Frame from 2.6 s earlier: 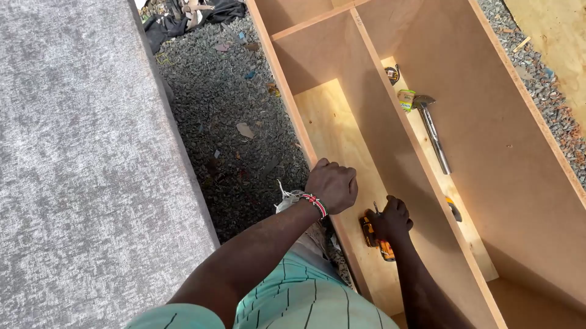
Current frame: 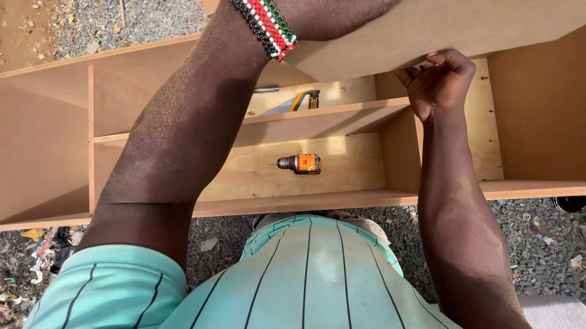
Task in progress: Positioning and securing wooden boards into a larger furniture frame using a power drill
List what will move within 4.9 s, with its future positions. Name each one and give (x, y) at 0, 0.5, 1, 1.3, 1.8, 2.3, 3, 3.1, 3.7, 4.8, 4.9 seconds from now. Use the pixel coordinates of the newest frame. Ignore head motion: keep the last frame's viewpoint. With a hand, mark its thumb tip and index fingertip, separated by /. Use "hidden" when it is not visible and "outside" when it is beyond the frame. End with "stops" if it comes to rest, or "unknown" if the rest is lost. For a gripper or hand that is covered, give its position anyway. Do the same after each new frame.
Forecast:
brown MDF board: (430, 32) (553, 27) outside outside (547, 76) (536, 80) (521, 77) (520, 78) (515, 75) (507, 89) (506, 94)
metal try square: hidden (422, 125) (422, 125) (422, 125) (422, 125) (422, 125) (409, 172) (407, 175) hidden (443, 185) (441, 189)
right hand: (430, 71)/(438, 72) (541, 66)/(543, 73) (537, 74)/(541, 79) (508, 85)/(518, 89) (470, 119)/(469, 119) (428, 141)/(428, 131) (419, 182)/(420, 188) (418, 182)/(418, 188) (396, 174)/(403, 178) (457, 190)/(455, 187) (449, 193)/(450, 190)

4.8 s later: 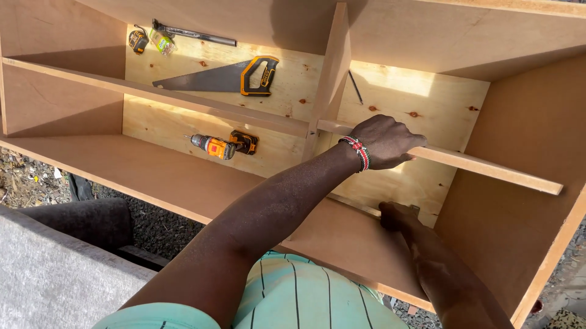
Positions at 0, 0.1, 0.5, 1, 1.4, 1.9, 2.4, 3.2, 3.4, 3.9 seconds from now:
brown MDF board: (440, 157) (437, 161) (436, 159) (429, 161) (415, 153) (411, 158) (423, 164) (422, 164) (421, 167) (429, 163)
left hand: (411, 155)/(417, 147) (409, 159)/(415, 153) (405, 162)/(410, 155) (405, 164)/(405, 154) (324, 134)/(330, 133) (337, 133)/(333, 118) (332, 146)/(329, 132) (329, 145)/(327, 137) (330, 146)/(327, 134) (308, 136)/(333, 125)
right hand: (380, 219)/(385, 214) (373, 219)/(382, 213) (377, 211)/(383, 207) (467, 182)/(458, 168) (465, 170)/(460, 163) (489, 181)/(480, 164) (515, 187)/(522, 192) (514, 185)/(520, 194) (511, 187)/(513, 190) (529, 191)/(539, 204)

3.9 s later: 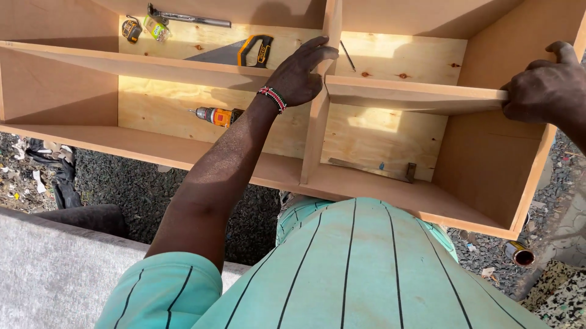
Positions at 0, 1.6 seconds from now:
brown MDF board: (421, 97) (470, 45)
left hand: (312, 77)/(335, 59) (395, 57)/(369, 30)

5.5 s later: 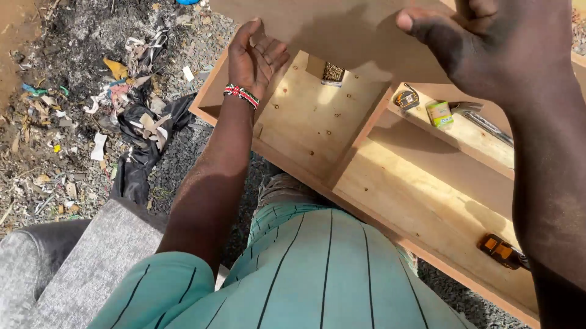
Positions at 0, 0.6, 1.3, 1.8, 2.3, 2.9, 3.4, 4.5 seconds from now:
brown MDF board: (357, 32) (353, 18) (348, 17) (353, 24) (353, 9) (364, 16) (378, 32) (387, 44)
left hand: (256, 26)/(262, 30) (220, 12)/(257, 18) (233, 10)/(259, 5) (231, 9)/(259, 4) (234, 7)/outside (240, 25)/(268, 11) (247, 29)/(272, 18) (250, 14)/(267, 12)
right hand: (408, 15)/(490, 25) (409, 24)/outside outside/(379, 10) outside/(422, 15) (429, 78)/(453, 99) (407, 50)/(434, 78) (409, 66)/(420, 70) (384, 105)/(406, 86)

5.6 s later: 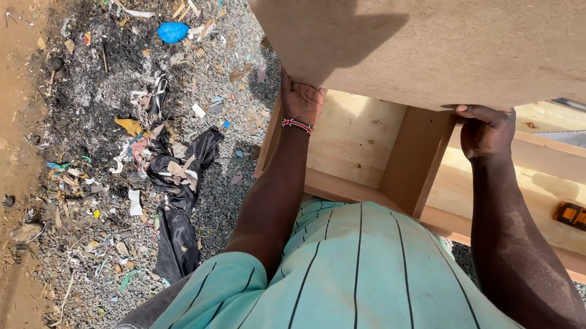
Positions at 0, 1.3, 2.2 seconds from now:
brown MDF board: (421, 50) (407, 59) (464, 79)
left hand: (283, 68)/(295, 56) (274, 63)/(289, 47) (332, 87)/(322, 122)
right hand: (457, 112)/(463, 112) (460, 112)/(467, 110) (557, 131)/(547, 135)

